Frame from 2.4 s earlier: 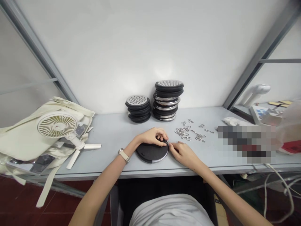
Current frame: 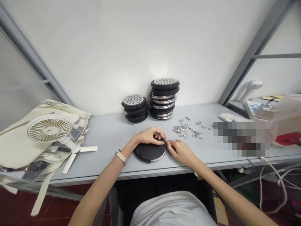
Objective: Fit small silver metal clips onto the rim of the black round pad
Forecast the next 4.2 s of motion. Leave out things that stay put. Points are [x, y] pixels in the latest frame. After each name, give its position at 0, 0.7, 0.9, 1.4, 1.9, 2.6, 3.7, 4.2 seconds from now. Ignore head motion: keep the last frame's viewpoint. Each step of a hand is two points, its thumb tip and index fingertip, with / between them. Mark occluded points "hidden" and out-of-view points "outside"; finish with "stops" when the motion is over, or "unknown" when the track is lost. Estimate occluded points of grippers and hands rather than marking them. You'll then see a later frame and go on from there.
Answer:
left hand: [164, 145]/[164, 140] [164, 145]/[164, 140] [164, 145]/[164, 140] [164, 145]/[165, 140] [163, 145]/[164, 140] [164, 145]/[164, 140] [165, 145]/[169, 135] [164, 145]/[169, 136]

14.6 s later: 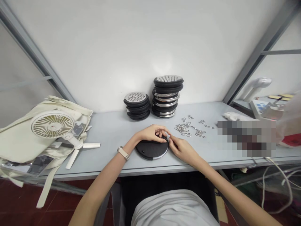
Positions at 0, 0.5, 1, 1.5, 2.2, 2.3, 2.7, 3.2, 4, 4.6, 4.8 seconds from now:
right hand: [169, 140]/[170, 145] [169, 141]/[171, 147] [171, 141]/[169, 144] [169, 142]/[170, 147] [170, 140]/[169, 146] [170, 140]/[169, 146] [170, 140]/[169, 145] [169, 141]/[170, 147] [169, 141]/[172, 150] stops

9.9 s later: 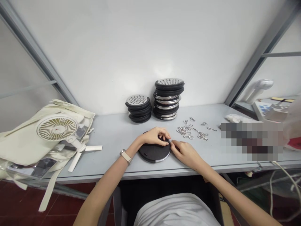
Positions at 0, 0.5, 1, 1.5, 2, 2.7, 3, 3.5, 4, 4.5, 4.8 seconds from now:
right hand: [171, 143]/[173, 151] [171, 143]/[173, 151] [171, 142]/[171, 148] [171, 143]/[171, 148] [171, 143]/[170, 144] [170, 143]/[174, 152] [170, 143]/[174, 152] [170, 143]/[173, 152] [170, 144]/[173, 152] [171, 143]/[174, 152] [170, 141]/[171, 148]

